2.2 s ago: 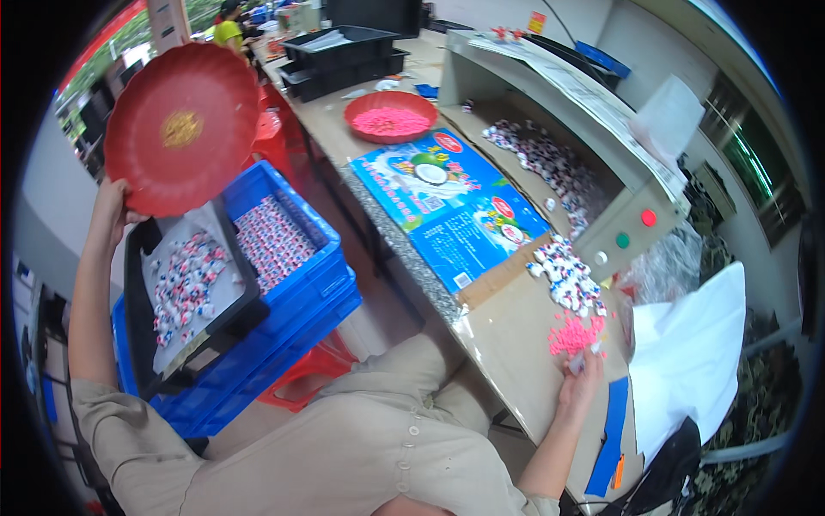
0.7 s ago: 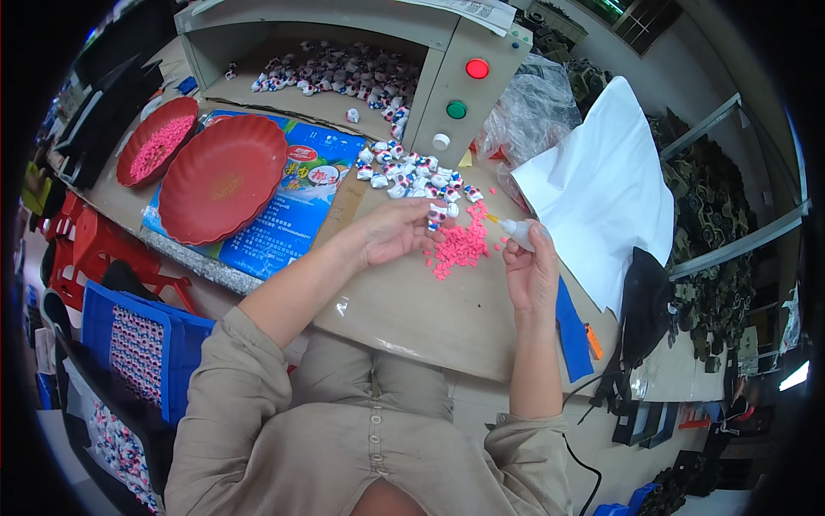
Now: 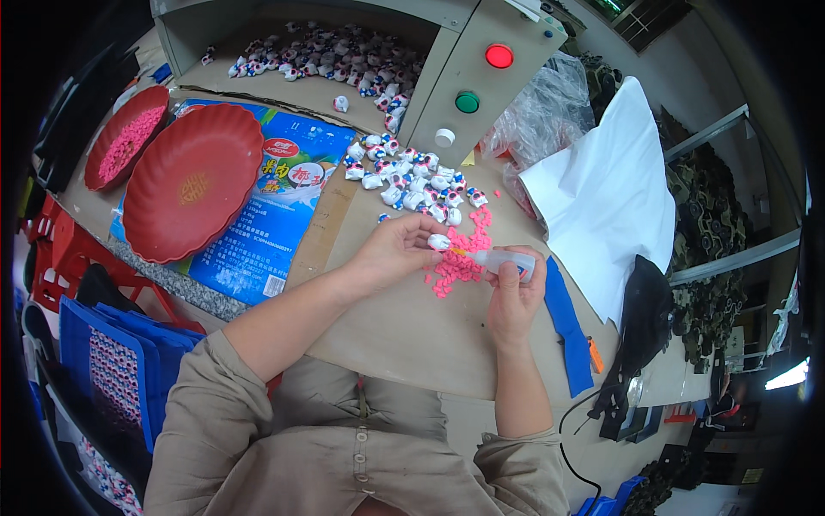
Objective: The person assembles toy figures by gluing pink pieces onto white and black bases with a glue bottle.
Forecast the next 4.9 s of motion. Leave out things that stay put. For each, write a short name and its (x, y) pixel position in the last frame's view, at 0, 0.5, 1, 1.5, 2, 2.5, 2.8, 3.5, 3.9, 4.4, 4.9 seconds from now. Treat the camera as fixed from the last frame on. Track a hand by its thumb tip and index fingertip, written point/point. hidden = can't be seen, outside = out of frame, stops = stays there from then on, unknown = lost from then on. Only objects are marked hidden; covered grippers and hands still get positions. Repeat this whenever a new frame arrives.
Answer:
glue bottle with yellow nozzle: (504, 263) (498, 264) (498, 263) (495, 269) (497, 268) (496, 269) (494, 268) (523, 252) (496, 288) (506, 276) (495, 265)
left hand: (442, 260)/(449, 236) (439, 263)/(449, 242) (440, 265)/(448, 244) (444, 261)/(447, 243) (443, 260)/(445, 240) (440, 262)/(445, 240) (440, 263)/(444, 240) (445, 265)/(452, 244) (438, 244)/(442, 226) (443, 252)/(447, 232) (445, 265)/(457, 246)
right hand: (508, 264)/(510, 254) (501, 265)/(503, 255) (500, 265)/(503, 255) (484, 271)/(500, 259) (489, 270)/(505, 259) (492, 269)/(501, 260) (486, 269)/(497, 260) (515, 256)/(527, 245) (478, 298)/(485, 283) (470, 276)/(472, 270) (460, 262)/(464, 255)

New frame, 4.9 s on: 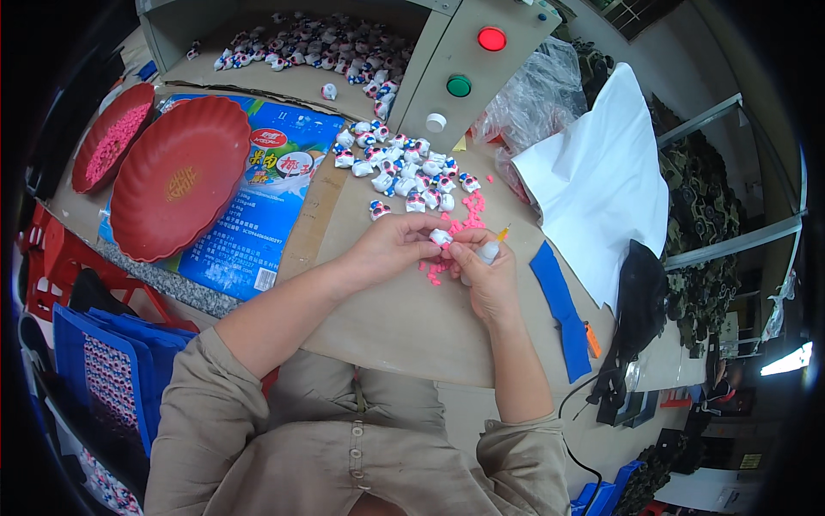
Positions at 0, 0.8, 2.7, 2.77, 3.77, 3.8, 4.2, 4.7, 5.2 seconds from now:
glue bottle with yellow nozzle: (490, 250) (477, 256) (504, 237) (506, 235) (489, 247) stops
small white toy figure: (440, 237) (436, 238) (404, 243) (405, 242) (398, 229) stops
small white toy figure: (379, 209) (379, 209) (435, 227) (434, 226) (428, 228) stops
left hand: (439, 251)/(451, 232) (440, 245)/(448, 232) (431, 230)/(444, 213) (433, 232)/(442, 212) (427, 247)/(436, 223) stops
right hand: (454, 247)/(458, 240) (450, 247)/(449, 242) (513, 236)/(512, 225) (513, 237)/(512, 227) (486, 248)/(489, 241) stops

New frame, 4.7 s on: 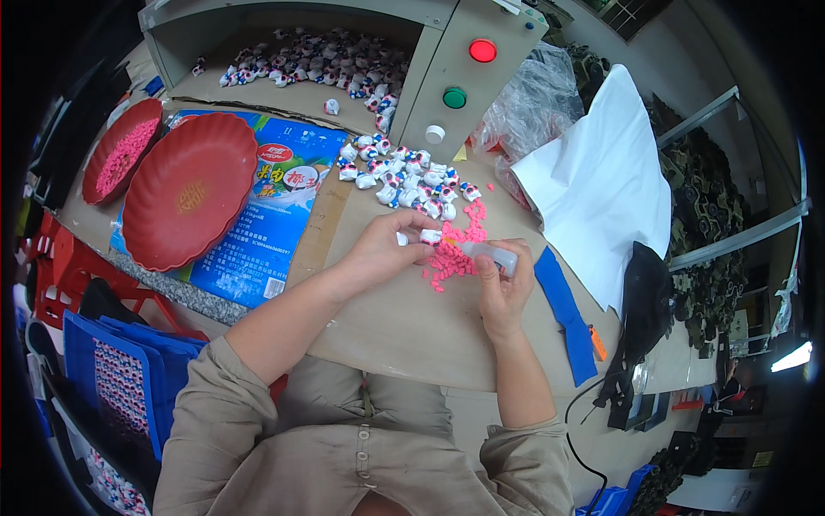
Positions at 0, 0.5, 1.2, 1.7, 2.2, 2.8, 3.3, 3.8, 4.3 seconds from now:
glue bottle with yellow nozzle: (491, 255) (490, 257) (507, 245) (487, 274) (495, 260) (484, 261) (481, 264) (484, 261) (494, 255)
small white toy figure: (402, 239) (402, 239) (401, 238) (402, 236) (411, 249) (415, 256) (411, 249) (402, 241) (203, 219)
small white toy figure: (431, 236) (430, 237) (430, 235) (431, 234) (441, 246) (442, 254) (441, 248) (431, 236) hidden
tiny pink piece: hidden hidden hidden (463, 266) (456, 257) (446, 262) (446, 252) (437, 240) hidden
left hand: (431, 255)/(438, 232) (433, 254)/(437, 232) (431, 251)/(438, 229) (435, 249)/(441, 228) (443, 262)/(451, 242) (439, 267)/(453, 247) (443, 253)/(452, 244) (433, 245)/(443, 235) (275, 160)/(274, 141)
right hand: (479, 257)/(493, 247) (481, 257)/(493, 248) (494, 252)/(507, 238) (466, 278)/(467, 267) (465, 256)/(465, 254) (457, 258)/(457, 252) (455, 256)/(454, 251) (458, 257)/(460, 251) (502, 245)/(492, 223)

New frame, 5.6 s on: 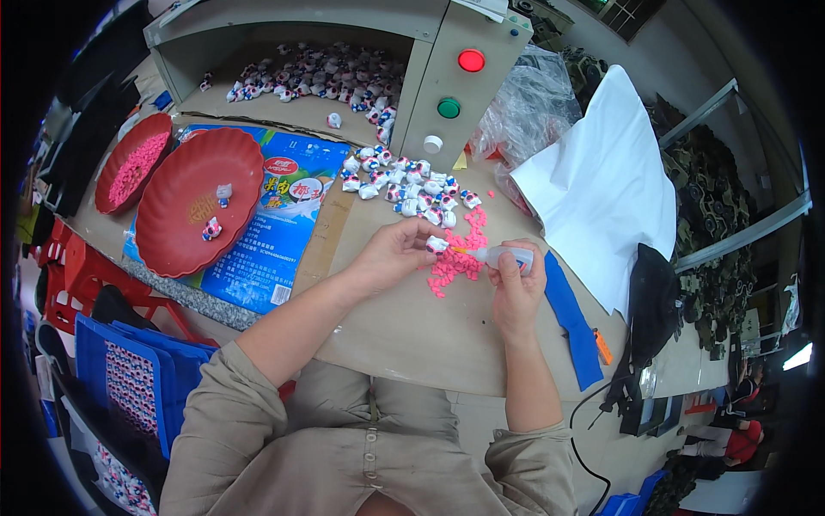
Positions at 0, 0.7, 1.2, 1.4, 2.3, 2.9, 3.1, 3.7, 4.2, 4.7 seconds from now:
glue bottle with yellow nozzle: (505, 258) (496, 260) (494, 263) (494, 263) (494, 264) (507, 251) (515, 272) (504, 273) (501, 265) (491, 263)
tiny pink piece: hidden hidden hidden hidden hidden hidden hidden (473, 270) (461, 262) (454, 262)
right hand: (509, 254)/(510, 245) (495, 260)/(497, 252) (484, 263)/(495, 254) (483, 264)/(497, 256) (484, 262)/(496, 255) (500, 256)/(510, 245) (494, 275)/(495, 261) (479, 276)/(482, 270) (469, 263)/(470, 258) (461, 259)/(463, 257)

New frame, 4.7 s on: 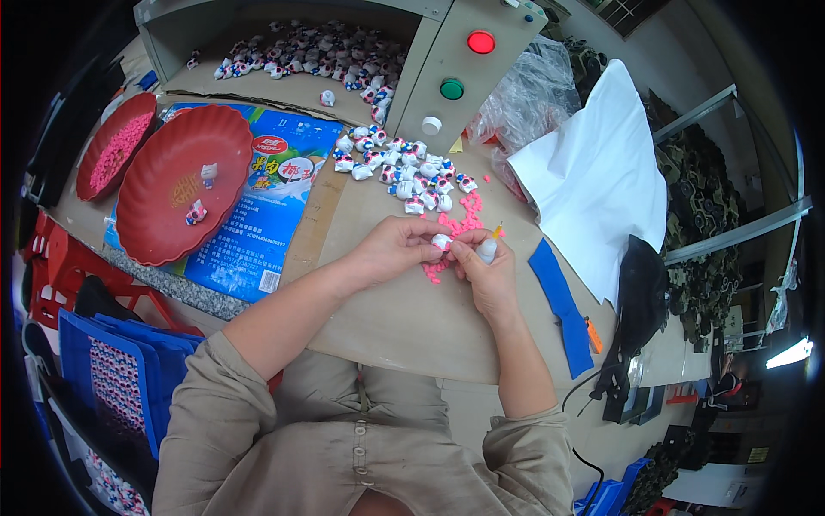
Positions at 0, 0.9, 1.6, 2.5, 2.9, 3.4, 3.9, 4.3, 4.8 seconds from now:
glue bottle with yellow nozzle: (487, 249) (478, 255) (493, 242) (499, 239) (493, 242) (493, 243) (492, 245) (493, 245) (517, 234)
small white toy figure: (442, 241) (438, 240) hidden (401, 221) stops
small white toy figure: (414, 206) (414, 206) (414, 207) (433, 218) stops
left hand: (441, 252)/(453, 236) (439, 246)/(449, 235) (407, 204)/(421, 192) (432, 235)/(444, 215) stops
right hand: (456, 245)/(458, 242) (450, 251)/(449, 246) (504, 232)/(488, 230) (499, 238)/(500, 229) (492, 243)/(496, 236) (489, 245)/(494, 237) (480, 248)/(494, 238) (485, 246)/(495, 238) (512, 234)/(518, 224)

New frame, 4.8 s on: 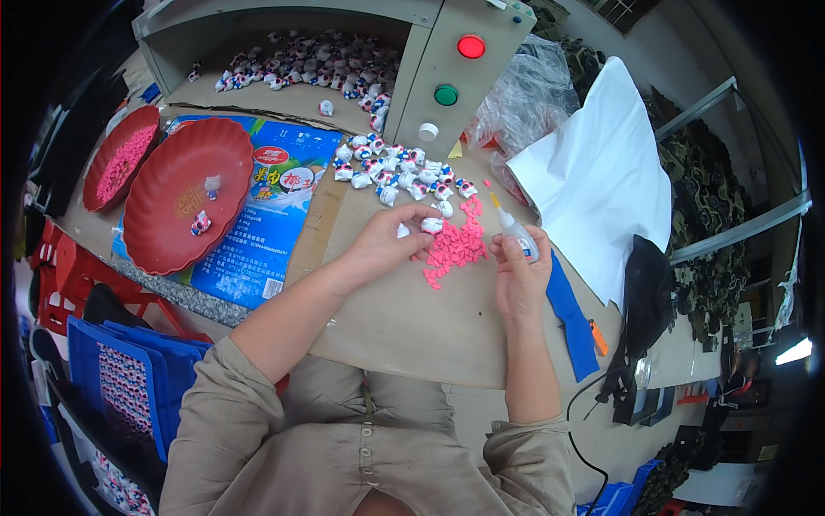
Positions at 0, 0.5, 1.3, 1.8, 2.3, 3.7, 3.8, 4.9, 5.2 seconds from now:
glue bottle with yellow nozzle: (517, 237) (491, 268) (498, 257) (488, 255) (483, 255) (493, 243) (494, 241) (490, 247) (491, 247)
small white toy figure: (402, 231) (398, 223) (410, 236) (415, 249) (414, 246) hidden hidden hidden hidden
small white toy figure: (432, 224) (428, 217) (440, 233) (444, 246) (442, 244) hidden hidden (411, 232) (413, 232)
small white toy figure: (429, 211) (429, 211) (429, 211) (429, 211) (429, 211) (430, 209) (433, 209) (431, 228) (431, 230)
tiny pink piece: hidden (453, 267) (461, 250) (449, 252) (447, 249) hidden hidden hidden hidden
left hand: (432, 242)/(443, 220) (430, 233)/(436, 210) (439, 247)/(451, 227) (438, 260)/(454, 241) (443, 254)/(454, 244) (428, 228)/(422, 219) (429, 225)/(422, 216) (436, 245)/(436, 224) (436, 245)/(437, 225)
right hand: (511, 238)/(518, 227) (462, 274)/(477, 260) (467, 253)/(466, 250) (456, 253)/(458, 244) (455, 251)/(456, 248) (503, 236)/(491, 227) (504, 235)/(493, 226) (489, 249)/(492, 241) (487, 249)/(492, 240)

